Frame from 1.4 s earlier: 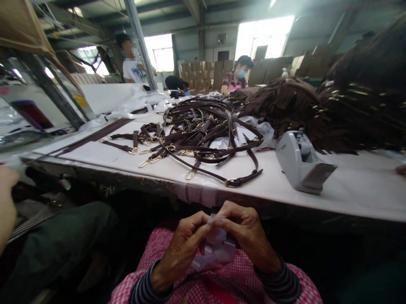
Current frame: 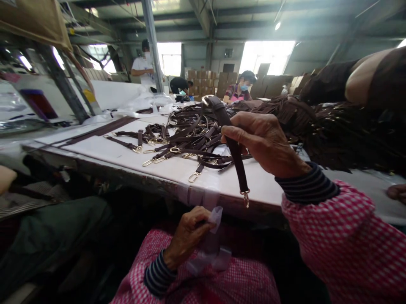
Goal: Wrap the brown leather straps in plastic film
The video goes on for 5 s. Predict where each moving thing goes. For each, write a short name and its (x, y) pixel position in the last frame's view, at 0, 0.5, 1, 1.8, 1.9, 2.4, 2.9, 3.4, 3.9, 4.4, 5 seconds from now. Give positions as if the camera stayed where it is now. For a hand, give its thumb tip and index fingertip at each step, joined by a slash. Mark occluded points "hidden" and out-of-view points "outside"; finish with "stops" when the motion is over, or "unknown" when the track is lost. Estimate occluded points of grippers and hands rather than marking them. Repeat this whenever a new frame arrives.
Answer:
translucent plastic film sleeve: (212, 243) (209, 237) (210, 237) (209, 233) (209, 234) (208, 236) (207, 233) (212, 233) (213, 237) (218, 241) (213, 245)
brown leather strap with gold clasps: (214, 106) (203, 105) (208, 107) (224, 116) (227, 117) (229, 127) (233, 131) (237, 141) (237, 149) (233, 153) (228, 163)
left hand: (217, 222)/(216, 229) (208, 219)/(209, 223) (209, 216)/(210, 220) (213, 219)/(214, 221) (214, 221)/(215, 221) (218, 221)/(215, 229) (215, 214)/(211, 226) (229, 243)/(219, 219) (227, 219)/(222, 214) (236, 231)/(228, 213) (236, 227)/(227, 211)
right hand: (221, 127)/(227, 141) (211, 119)/(208, 142) (208, 126)/(214, 142) (226, 128)/(231, 145) (229, 129)/(235, 145) (233, 137)/(234, 149) (238, 139)/(237, 152) (241, 146)/(241, 155) (237, 166)/(236, 171) (228, 186)/(227, 187) (225, 204)/(221, 201)

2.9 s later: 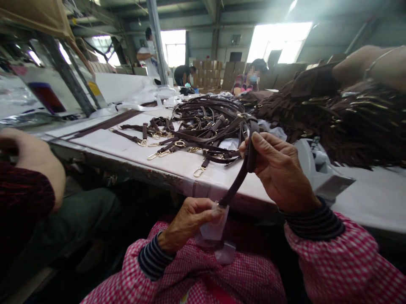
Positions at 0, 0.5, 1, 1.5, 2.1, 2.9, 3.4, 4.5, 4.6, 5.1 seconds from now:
translucent plastic film sleeve: (214, 231) (220, 231) (220, 235) (225, 240) (221, 243) (222, 244) hidden (215, 227) (217, 229) (220, 233)
brown leather strap with gold clasps: (249, 122) (251, 134) (249, 144) (244, 148) (239, 159) (235, 170) (229, 173) (226, 177) (224, 180) (236, 167)
left hand: (224, 212)/(219, 223) (238, 243)/(226, 216) (236, 217)/(230, 211) (246, 230)/(237, 211) (245, 226)/(235, 208) (239, 218)/(220, 228) unknown
right hand: (253, 131)/(250, 146) (255, 139)/(254, 150) (249, 162)/(248, 168) (239, 184)/(238, 184) (234, 202)/(231, 198) (232, 213)/(224, 198) (240, 208)/(240, 203) (235, 204)/(234, 206) (238, 197)/(229, 203) (242, 198)/(240, 200)

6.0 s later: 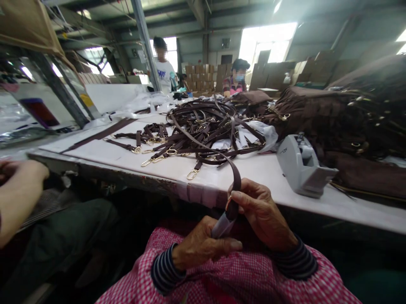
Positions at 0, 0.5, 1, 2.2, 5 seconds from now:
translucent plastic film sleeve: (222, 226) (240, 249) (243, 269) (225, 249) hidden
brown leather strap with gold clasps: (234, 171) (252, 186) (254, 193) (245, 173) (250, 234)
left hand: (242, 245)/(221, 255) (278, 276)/(254, 272) (277, 286)/(243, 292) (243, 246)/(224, 252) unknown
right hand: (230, 194)/(233, 201) (257, 236)/(255, 234) (258, 221)/(259, 226) (238, 193)/(244, 201) outside

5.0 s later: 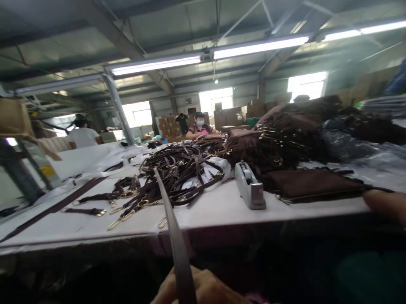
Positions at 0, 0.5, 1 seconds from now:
brown leather strap with gold clasps: (180, 249) (188, 224) (195, 203)

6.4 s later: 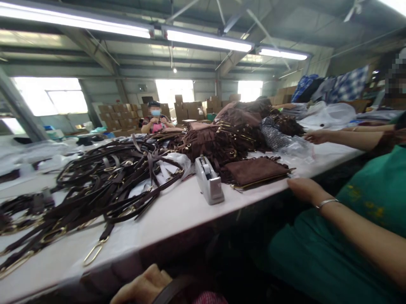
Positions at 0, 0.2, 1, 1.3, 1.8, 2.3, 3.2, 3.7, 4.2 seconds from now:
brown leather strap with gold clasps: hidden (179, 270) (185, 283) (181, 297) (171, 303) (165, 278) (74, 169) (50, 206) outside

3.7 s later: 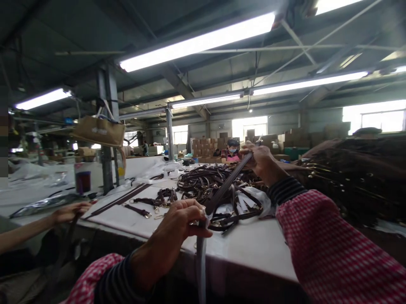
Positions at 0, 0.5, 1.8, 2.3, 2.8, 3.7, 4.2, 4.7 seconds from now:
translucent plastic film sleeve: (201, 262) (217, 228) (218, 216) (228, 219) (237, 226) (257, 254) (245, 238) (236, 226)
brown leather strap with gold clasps: (216, 201) (220, 203) (219, 212) (228, 215) (237, 222) (256, 253) (244, 238) (236, 226)
left hand: (207, 214)/(206, 216) (220, 166)/(218, 166) (217, 139)/(216, 134) (223, 125)/(224, 121) (222, 119)/(217, 112) unknown
right hand: (244, 139)/(244, 145) (230, 80)/(219, 103) (219, 122)/(225, 132) (227, 117)/(233, 123) (223, 144)/(218, 152) (243, 249)/(244, 243) unknown

